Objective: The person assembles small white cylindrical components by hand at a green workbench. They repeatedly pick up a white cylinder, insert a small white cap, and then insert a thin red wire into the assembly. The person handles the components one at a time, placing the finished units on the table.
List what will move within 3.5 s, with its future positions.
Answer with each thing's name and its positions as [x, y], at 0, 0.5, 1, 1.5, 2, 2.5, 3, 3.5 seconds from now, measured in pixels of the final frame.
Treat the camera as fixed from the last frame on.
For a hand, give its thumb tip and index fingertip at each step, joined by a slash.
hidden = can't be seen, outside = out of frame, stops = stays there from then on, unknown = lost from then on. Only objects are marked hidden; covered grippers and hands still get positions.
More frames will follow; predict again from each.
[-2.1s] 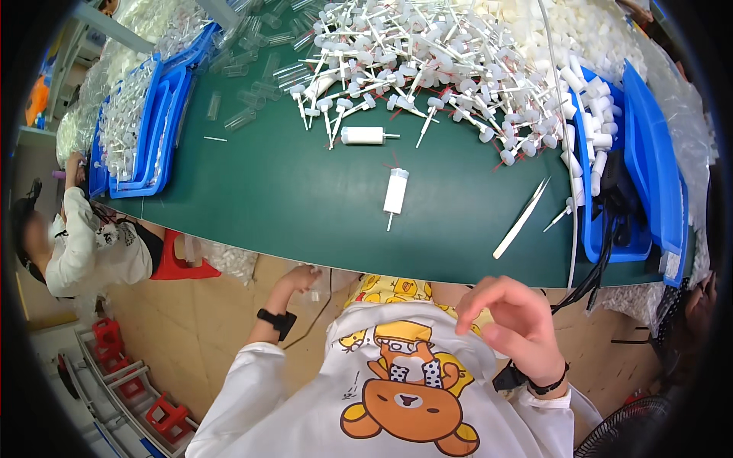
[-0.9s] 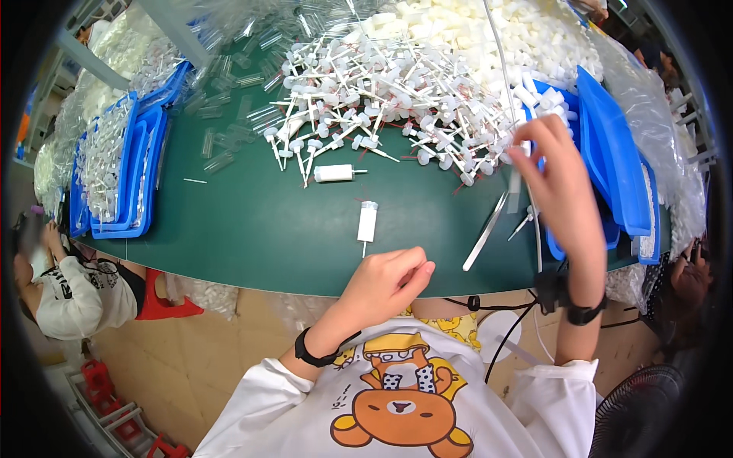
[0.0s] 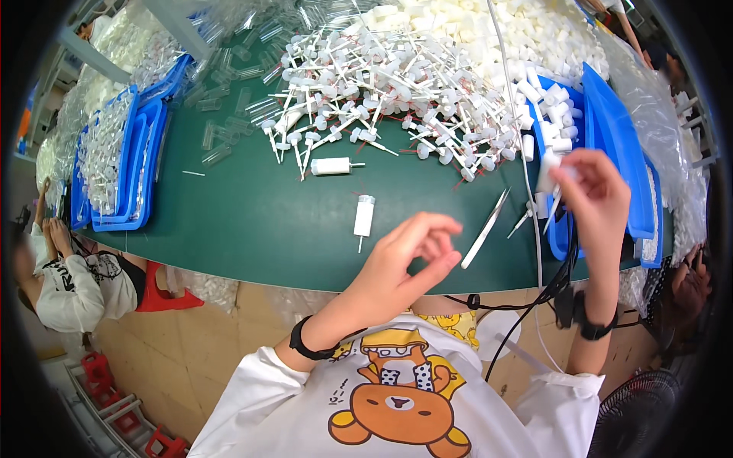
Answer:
white foam cylinder: [549, 173] [475, 269] [453, 262] [454, 260] [460, 272] [449, 267] [503, 255] [475, 278]
capped stem with red wires: [554, 206] [486, 300] [497, 289] [469, 281] [464, 267] [464, 258] [518, 249] [492, 281]
left hand: [453, 262]/[457, 237] [463, 296]/[478, 248] [458, 286]/[464, 244] [452, 276]/[461, 245] [458, 279]/[461, 245] [453, 280]/[453, 251] [286, 185]/[282, 153] [235, 162]/[229, 146]
right hand: [551, 181]/[559, 171] [488, 288]/[510, 260] [505, 303]/[515, 249] [464, 289]/[471, 256] [467, 266]/[471, 244] [466, 283]/[472, 237] [483, 270]/[499, 238] [456, 298]/[480, 265]

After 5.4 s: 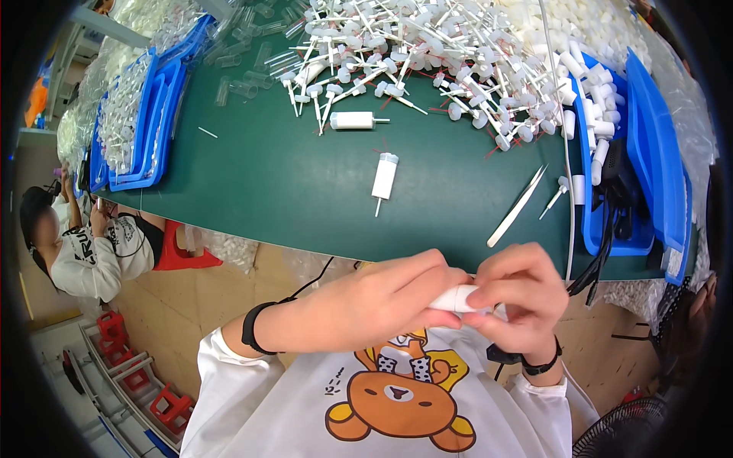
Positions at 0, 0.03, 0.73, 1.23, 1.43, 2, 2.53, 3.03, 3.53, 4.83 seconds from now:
white foam cylinder: [454, 299] [452, 301] [447, 325] [450, 300] [451, 291] [446, 288] [443, 286] [432, 294] hidden hidden
capped stem with red wires: [475, 299] [472, 303] [464, 328] [461, 295] [463, 278] [457, 277] [459, 270] [445, 280] hidden hidden
clear plastic tube: [443, 300] [443, 303] [440, 325] [449, 301] [453, 290] [451, 287] [449, 285] [435, 297] hidden hidden
left hand: [451, 329]/[464, 282] [451, 333]/[465, 284] [447, 353]/[444, 328] [452, 300]/[475, 301] [448, 298]/[471, 285] [457, 288]/[467, 299] [457, 252]/[462, 293] [442, 257]/[451, 305] [308, 291]/[312, 295] [319, 230]/[318, 229]
right hand: [463, 318]/[468, 295] [461, 319]/[465, 298] [470, 360]/[455, 331] [472, 303]/[395, 253] [490, 277]/[426, 222] [475, 283]/[388, 263] [479, 260]/[413, 268] [461, 275]/[402, 256] [512, 314]/[491, 264] [477, 331]/[462, 309]

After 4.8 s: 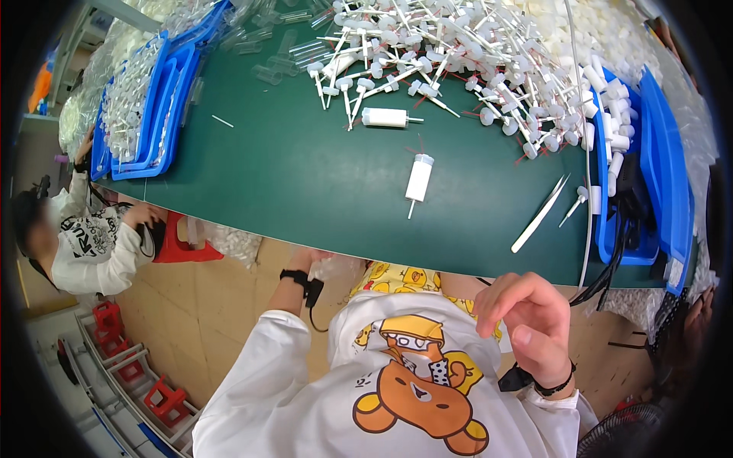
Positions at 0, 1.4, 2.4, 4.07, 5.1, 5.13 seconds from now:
capped stem with red wires: hidden hidden hidden [622, 199] [568, 276] [561, 273]
left hand: [329, 227]/[326, 226] [336, 293]/[333, 283] [359, 293]/[364, 288] outside [537, 270]/[582, 212] [535, 268]/[579, 211]
right hand: [509, 335]/[496, 313] [516, 334]/[507, 316] [533, 283]/[532, 270] [646, 200]/[630, 161] [553, 298]/[585, 241] [542, 293]/[576, 239]

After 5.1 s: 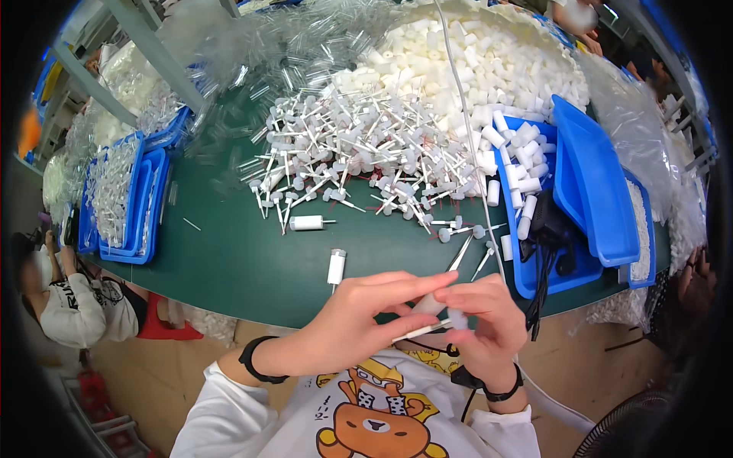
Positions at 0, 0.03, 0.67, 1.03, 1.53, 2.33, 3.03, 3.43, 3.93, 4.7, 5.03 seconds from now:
white foam cylinder: [428, 306] [426, 303] [436, 306] [440, 306] [443, 311] [453, 308] [436, 338] [425, 349] [425, 357] [414, 351] [415, 351]
capped stem with red wires: [441, 325] [438, 324] [446, 311] [448, 304] [450, 307] [468, 304] [454, 340] [444, 351] [443, 357] [434, 340] [432, 342]
clear plastic tube: hidden hidden hidden hidden hidden hidden [366, 329] [396, 346] [405, 358] [410, 353] [415, 351]
left hand: [420, 324]/[450, 273] [420, 323]/[450, 272] [434, 309]/[452, 283] [435, 311]/[447, 286] [440, 313]/[437, 303] [250, 209]/[258, 193] [345, 345]/[344, 322] [393, 361]/[394, 335] [412, 378]/[415, 361] [423, 369]/[424, 352] [430, 366]/[448, 326]
right hand: [433, 343]/[450, 297] [427, 340]/[444, 296] [439, 321]/[454, 295] [444, 307]/[455, 290] [455, 307]/[454, 286] [440, 323]/[449, 295] [416, 354]/[431, 327] [409, 357]/[413, 338] [413, 369]/[415, 348] [426, 348]/[417, 340] [444, 339]/[400, 333]

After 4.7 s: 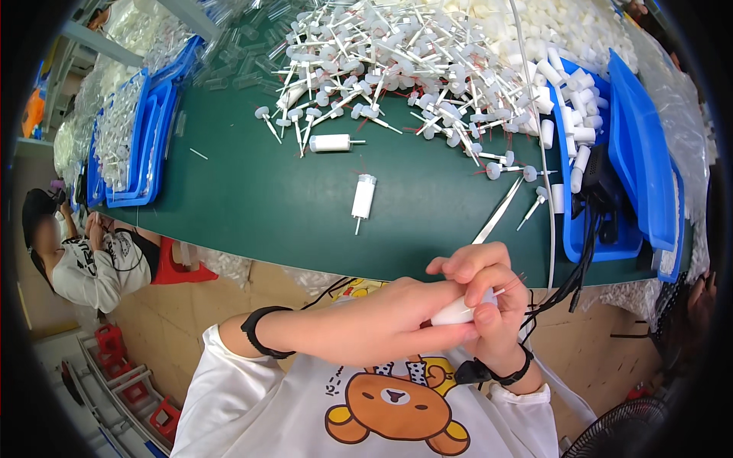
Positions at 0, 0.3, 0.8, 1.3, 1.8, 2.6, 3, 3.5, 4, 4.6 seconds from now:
white foam cylinder: [455, 313] [457, 313] [449, 305] [460, 299] [450, 300] [434, 301] [398, 319] hidden hidden hidden
capped stem with red wires: [481, 300] [480, 304] [465, 283] [467, 285] [463, 278] [451, 279] [413, 302] hidden hidden hidden
clear plastic tube: [450, 314] [457, 313] [449, 305] [460, 299] [450, 300] [434, 301] [398, 319] hidden hidden hidden
left hand: [463, 337]/[464, 314] [474, 335]/[500, 285] [449, 285]/[456, 314] [443, 291]/[456, 309] [445, 280]/[457, 293] [430, 254]/[458, 304] [395, 276]/[409, 335] [306, 306]/[307, 307] [331, 275]/[330, 265] [319, 317]/[319, 310]
right hand: [472, 310]/[461, 299] [494, 301]/[442, 288] [478, 285]/[410, 241] [479, 294]/[400, 255] [459, 292]/[410, 254] [465, 267]/[394, 260] [431, 301]/[387, 259] [489, 319]/[455, 288] [467, 319]/[446, 304] [458, 316]/[445, 305]

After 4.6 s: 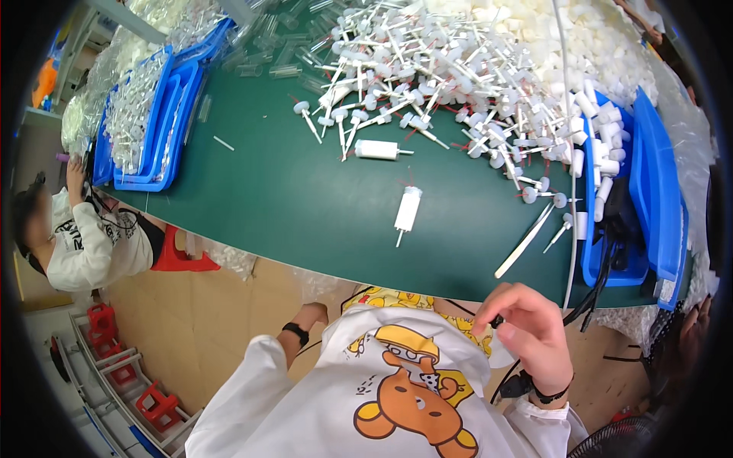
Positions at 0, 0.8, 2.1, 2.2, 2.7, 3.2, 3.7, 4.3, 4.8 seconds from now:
white foam cylinder: hidden hidden [576, 110] [573, 108] [508, 225] [480, 249] [485, 257] [493, 268] [491, 266]
capped stem with red wires: hidden hidden hidden hidden [556, 243] [547, 281] [529, 296] [533, 296] [523, 289]
left hand: [325, 317]/[325, 310] [464, 279]/[468, 275] [483, 268]/[487, 263] [483, 268]/[487, 263] [496, 235]/[506, 208] [479, 263]/[488, 214] [482, 272]/[489, 225] [487, 271]/[497, 235] [491, 286]/[496, 229]
right hand: [498, 331]/[485, 320] [531, 167]/[534, 137] [579, 123]/[571, 121] [578, 117]/[569, 115] [562, 247]/[546, 213] [538, 301]/[539, 251] [541, 299]/[533, 256] [532, 301]/[535, 260] [522, 298]/[531, 254]

